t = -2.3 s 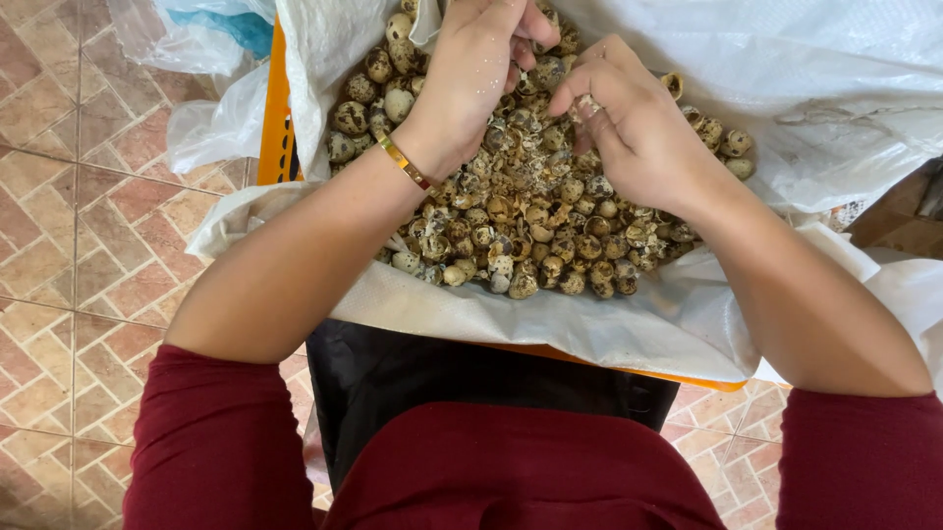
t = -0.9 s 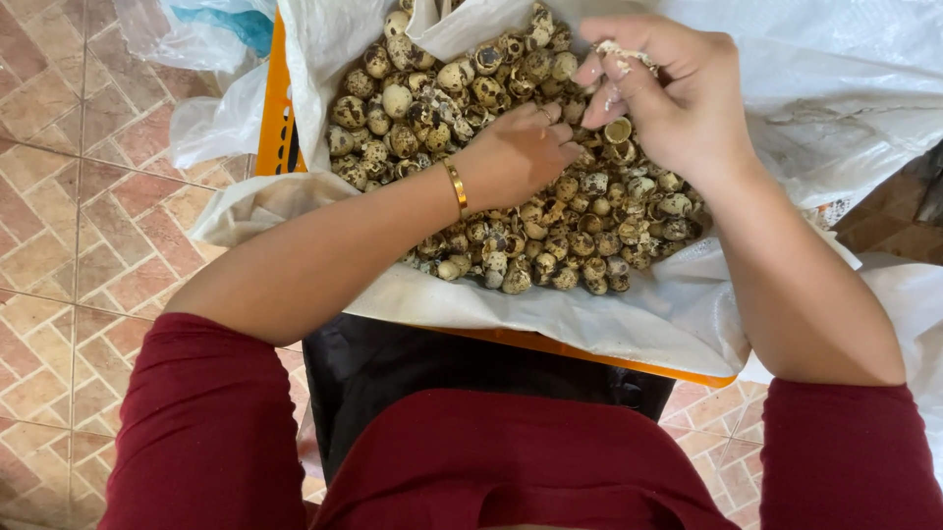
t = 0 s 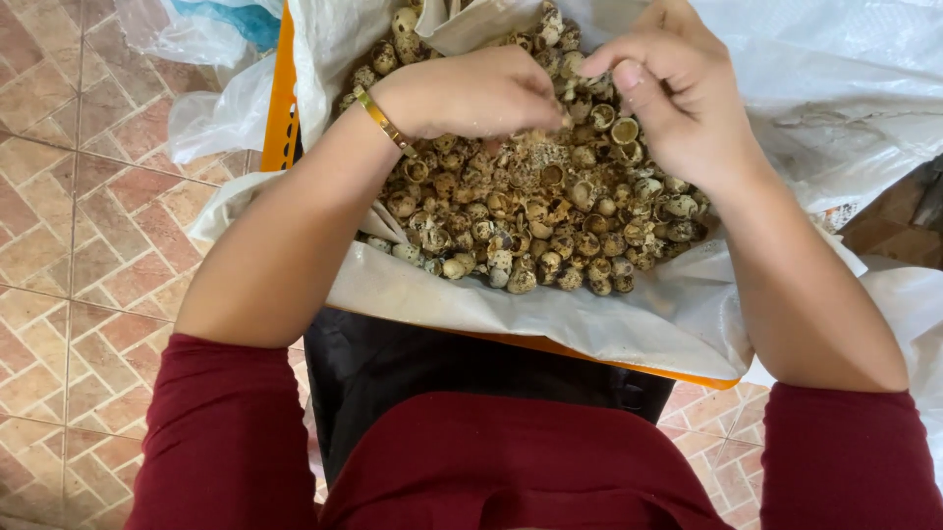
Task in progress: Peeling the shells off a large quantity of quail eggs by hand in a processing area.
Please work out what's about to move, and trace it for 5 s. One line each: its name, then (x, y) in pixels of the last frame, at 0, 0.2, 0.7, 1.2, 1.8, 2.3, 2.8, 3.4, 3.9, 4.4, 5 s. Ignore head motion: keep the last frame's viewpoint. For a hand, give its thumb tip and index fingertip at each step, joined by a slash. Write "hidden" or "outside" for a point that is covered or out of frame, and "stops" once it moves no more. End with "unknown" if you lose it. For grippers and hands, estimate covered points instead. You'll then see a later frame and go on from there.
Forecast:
handful of quail eggshells: hidden hidden hidden hidden (554, 154) (581, 110) (552, 80) (575, 73) (578, 84) (578, 89) (585, 85)
left hand: (569, 122)/(518, 122) (535, 113)/(488, 138) (517, 126)/(481, 126) (528, 120)/(486, 122) (565, 84)/(505, 113) (561, 31)/(590, 106) (587, 30)/(588, 73) (595, 72)/(587, 87) (608, 59)/(584, 106) (593, 58)/(560, 119) (594, 76)/(584, 100)
right hand: (617, 73)/(589, 67) (567, 130)/(564, 124) (566, 156)/(565, 167) (563, 192)/(528, 147) (586, 192)/(550, 192) (559, 145)/(564, 95) (690, 74)/(623, 67) (705, 32)/(628, 43) (694, 32)/(622, 45) (693, 31)/(620, 43) (616, 23)/(618, 63)

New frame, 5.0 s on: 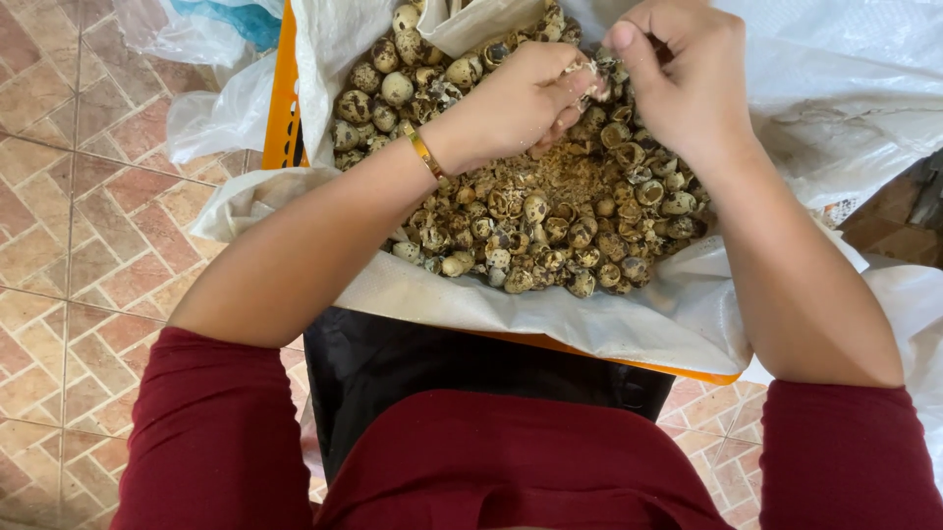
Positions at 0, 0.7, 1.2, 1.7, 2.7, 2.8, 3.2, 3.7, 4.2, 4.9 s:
handful of quail eggshells: (584, 85) (589, 101) (582, 95) (592, 110) (571, 117) (569, 117) (599, 124) (588, 127) (588, 134) (587, 116)
left hand: (592, 76)/(583, 101) (612, 76)/(551, 117) (579, 98)/(606, 94) (609, 82)/(580, 131) (606, 100)/(601, 131) (612, 92)/(595, 144) (578, 123)/(629, 107) (620, 109)/(588, 157) (597, 120)/(614, 135) (582, 117)/(615, 127)
right hand: (615, 23)/(617, 63) (613, 39)/(620, 63) (615, 39)/(622, 66) (613, 42)/(619, 65) (609, 45)/(615, 72) (610, 44)/(615, 69) (606, 47)/(611, 72) (607, 51)/(610, 74) stops

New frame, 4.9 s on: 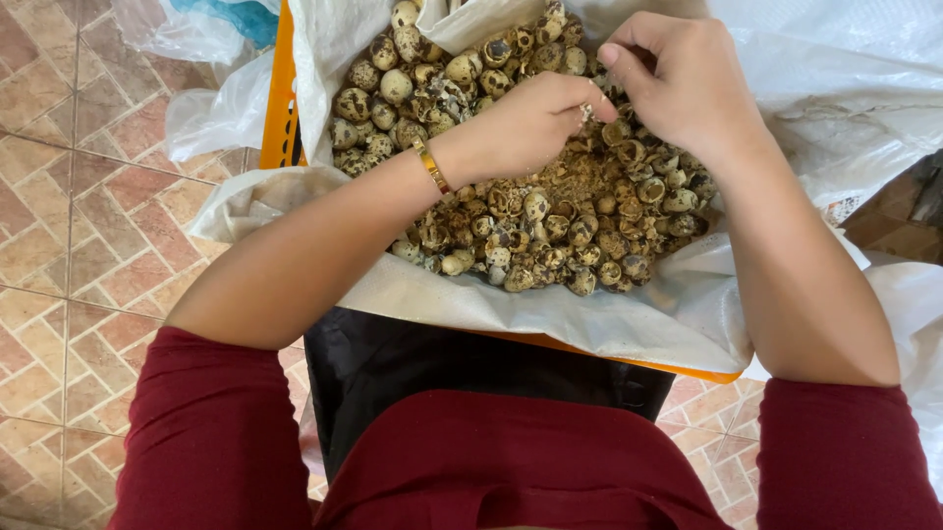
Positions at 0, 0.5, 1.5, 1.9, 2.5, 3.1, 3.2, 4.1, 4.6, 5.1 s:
handful of quail eggshells: (586, 112) (577, 139) (582, 121) (578, 107) (590, 122) hidden hidden hidden hidden hidden
left hand: (581, 114)/(615, 124) (611, 115)/(592, 149) (609, 147)/(579, 133) (601, 121)/(600, 136) (612, 128)/(576, 129) (610, 83)/(574, 143) (587, 48)/(581, 129) (604, 76)/(572, 135) (560, 65)/(583, 82) (571, 67)/(586, 83)
right hand: (606, 50)/(610, 71) (606, 50)/(610, 72) (608, 54)/(608, 72) (603, 55)/(606, 72) (606, 57)/(606, 72) (604, 55)/(605, 75) (603, 54)/(606, 74) (597, 61)/(602, 76) (568, 168)/(542, 160) (557, 187)/(524, 175)

